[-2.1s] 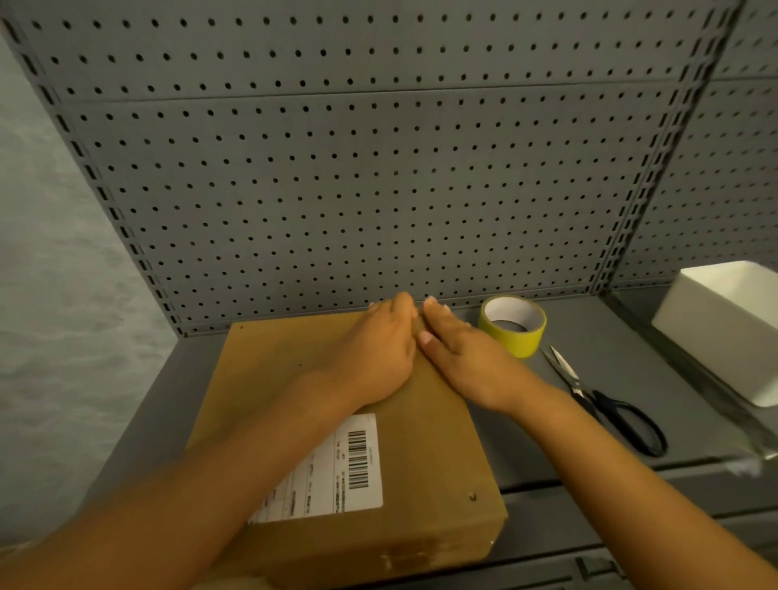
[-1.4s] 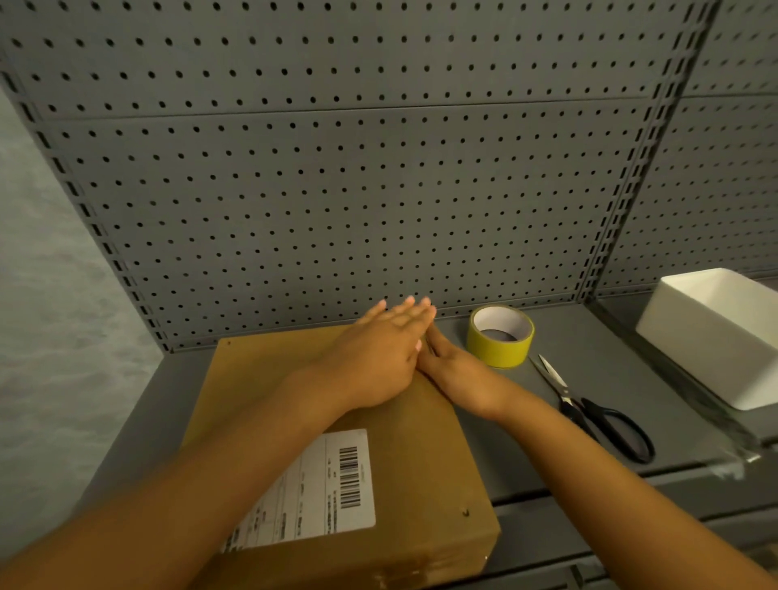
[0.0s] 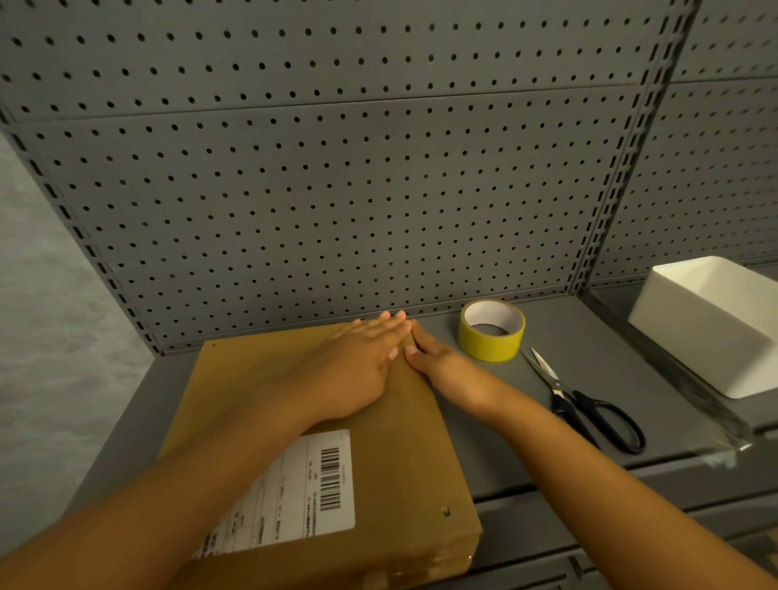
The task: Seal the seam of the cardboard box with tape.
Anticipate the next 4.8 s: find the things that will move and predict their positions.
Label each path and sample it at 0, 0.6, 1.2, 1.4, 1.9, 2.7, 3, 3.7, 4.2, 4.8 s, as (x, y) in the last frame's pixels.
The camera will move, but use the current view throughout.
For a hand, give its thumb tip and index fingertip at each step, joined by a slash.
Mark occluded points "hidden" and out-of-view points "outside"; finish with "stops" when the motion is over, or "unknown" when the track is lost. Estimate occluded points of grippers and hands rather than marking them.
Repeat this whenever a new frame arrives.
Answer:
cardboard box with shipping label: (314, 453) (314, 453) (296, 454) (311, 438) (319, 440) (312, 431) (303, 448) stops
left hand: (395, 346)/(412, 310) (393, 345)/(405, 308) (354, 349)/(332, 340) (340, 333)/(304, 338) (332, 339)/(300, 331) (298, 346)/(246, 342) (283, 362)/(221, 335) (376, 333)/(396, 310) stops
right hand: (398, 341)/(405, 313) (393, 349)/(410, 317) (368, 381)/(392, 346) (360, 354)/(377, 321) (374, 369)/(388, 330) (392, 352)/(409, 334) (373, 358)/(388, 332) (373, 364)/(394, 320) (374, 363)/(392, 327) (370, 364)/(390, 319)

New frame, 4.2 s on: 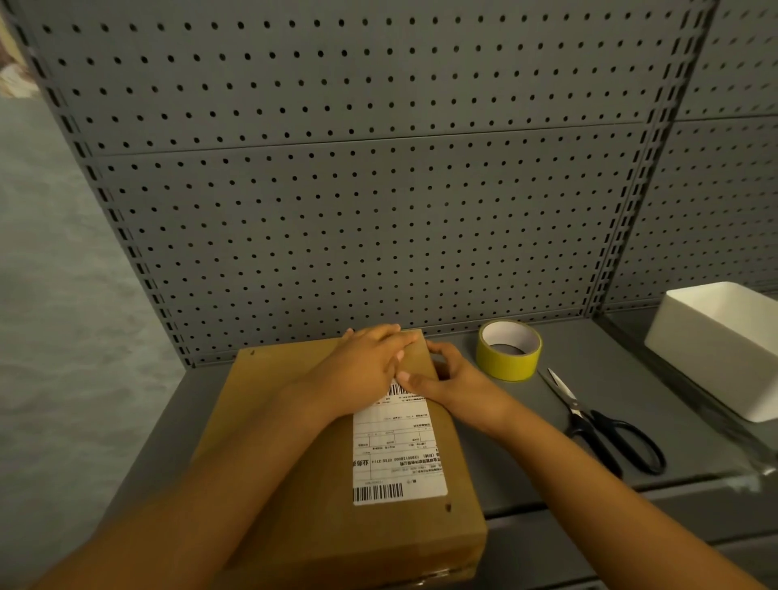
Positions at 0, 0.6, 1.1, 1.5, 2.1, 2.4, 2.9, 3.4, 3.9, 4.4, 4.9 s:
yellow tape roll: (508, 350) (508, 350) (508, 350) (506, 351) (472, 314) (481, 335) (483, 321) (470, 316) (460, 316) stops
left hand: (399, 349)/(415, 327) (396, 353)/(416, 325) (399, 348)/(418, 325) (400, 347)/(419, 325) (459, 305)/(440, 294) (478, 332)/(474, 283) (441, 286)/(447, 294) (418, 294)/(433, 302) (416, 284)/(428, 296) (451, 318)/(435, 291) (434, 314)/(429, 296)
right hand: (399, 377)/(414, 344) (395, 378)/(412, 336) (533, 335)/(534, 324) (526, 346)/(526, 350) (488, 322)/(490, 311) (490, 280)/(472, 296) (486, 303)/(490, 321) (476, 303)/(478, 317) (468, 308)/(468, 318) stops

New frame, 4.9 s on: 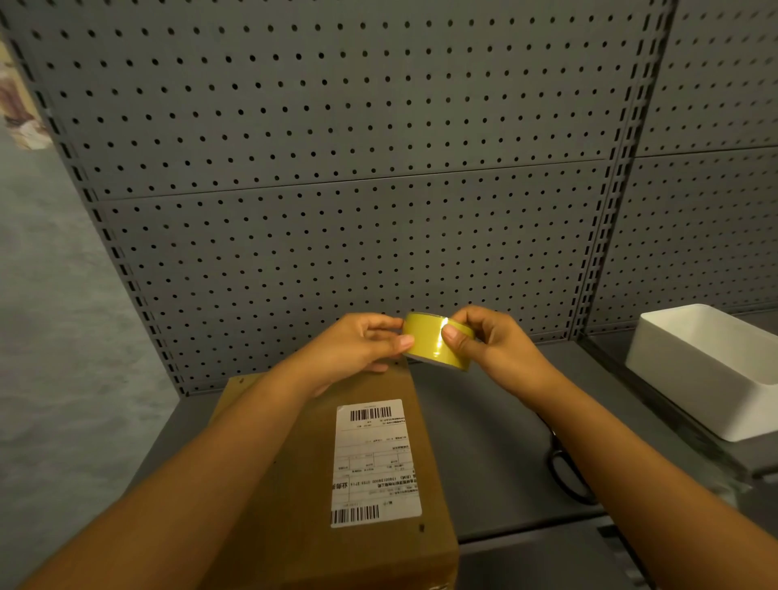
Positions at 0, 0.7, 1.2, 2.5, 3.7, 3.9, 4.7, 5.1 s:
yellow tape roll: (436, 341) (424, 339) (437, 351) (438, 341) (403, 339) (405, 343) (409, 347) (411, 348)
left hand: (413, 341)/(410, 323) (412, 316)/(402, 319) (438, 348)/(445, 307) (420, 332)/(413, 315) (381, 331)/(369, 324) (384, 335)/(370, 327) (389, 335)/(370, 334) (389, 335)/(369, 336)
right hand: (442, 331)/(444, 341) (415, 364)/(418, 352) (449, 312)/(437, 339) (439, 336)/(448, 343) (399, 337)/(408, 343) (403, 341)/(412, 351) (406, 348)/(413, 357) (408, 350)/(414, 358)

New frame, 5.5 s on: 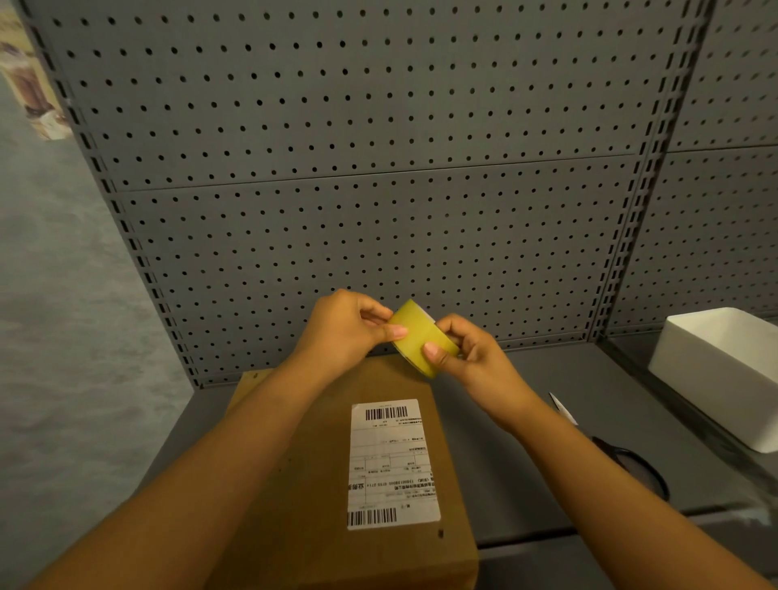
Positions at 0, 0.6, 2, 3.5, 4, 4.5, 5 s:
yellow tape roll: (423, 338) (415, 344) (415, 346) (406, 345) (418, 342) (428, 346) (444, 352)
left hand: (405, 330)/(393, 314) (399, 340)/(382, 325) (357, 342)/(372, 344) (372, 316)/(362, 334) (382, 316)/(383, 309) (388, 317)/(395, 324) (401, 315)/(394, 319)
right hand: (423, 348)/(427, 350) (419, 354)/(419, 353) (417, 362)/(420, 363) (402, 350)/(408, 351) (414, 345)/(417, 347) (424, 351)/(429, 350) (437, 341)/(444, 348)

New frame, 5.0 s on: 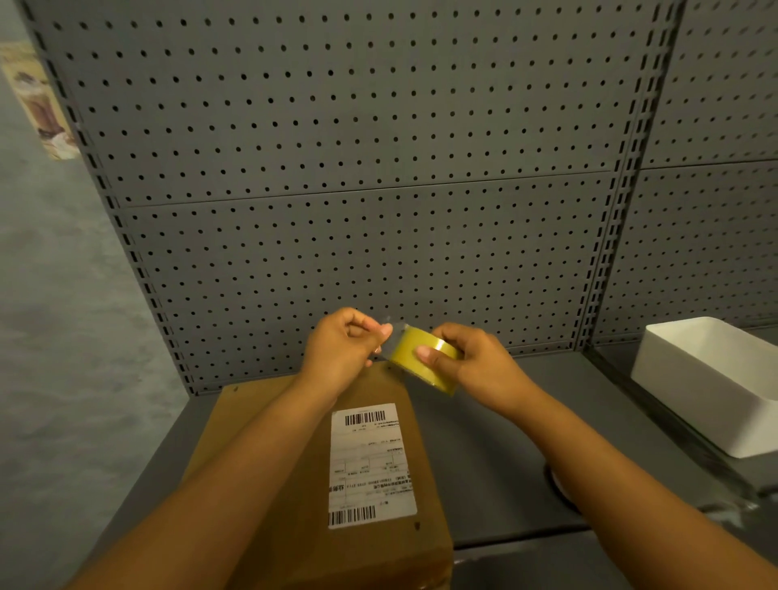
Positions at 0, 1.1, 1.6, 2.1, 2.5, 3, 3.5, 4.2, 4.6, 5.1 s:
yellow tape roll: (425, 359) (430, 344) (437, 355) (437, 367) (437, 370) stops
left hand: (385, 323)/(379, 327) (383, 321)/(381, 323) (389, 345)/(384, 351) (385, 359)/(382, 367) (384, 363)/(381, 370) (385, 365)/(379, 370) (384, 365)/(380, 369) (369, 363)/(363, 357) (363, 364)/(396, 353) (372, 383)/(397, 366)
right hand: (418, 348)/(426, 355) (419, 333)/(428, 336) (412, 324)/(425, 337) (406, 342)/(423, 352) (404, 343)/(423, 354) (402, 344)/(418, 354) (401, 345)/(417, 354) (402, 347)/(421, 357) (402, 346)/(420, 357) (404, 346)/(428, 354)

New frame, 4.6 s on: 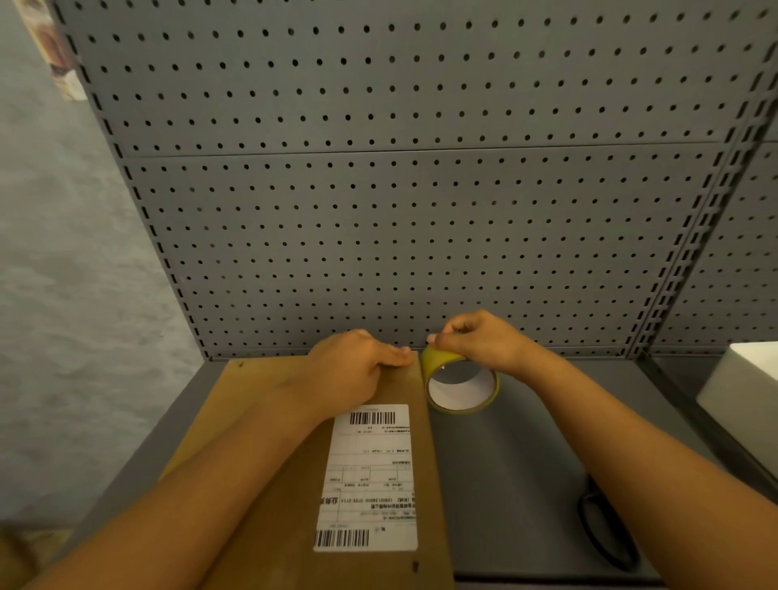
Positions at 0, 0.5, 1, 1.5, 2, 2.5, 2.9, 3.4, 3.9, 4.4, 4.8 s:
yellow tape roll: (459, 376) (462, 378) (461, 379) (462, 380) (462, 368) (500, 386) (499, 388) (494, 393) (478, 418) stops
left hand: (379, 353)/(417, 345) (386, 378)/(416, 360) (395, 372)/(422, 351) (402, 372)/(424, 340) (393, 377)/(424, 347) (390, 378)/(425, 350) (389, 380)/(424, 355) (391, 386)/(420, 360) (367, 403)/(400, 378) (416, 372)/(443, 371) (445, 385)/(482, 392)
right hand: (425, 337)/(443, 351) (427, 337)/(453, 349) (427, 338)/(449, 351) (426, 333)/(453, 354) (465, 320)/(475, 351) (481, 342)/(515, 363) (481, 345)/(514, 368) (484, 344)/(521, 368) (467, 365)/(483, 392) (506, 351)/(519, 376) (612, 472)/(616, 456)

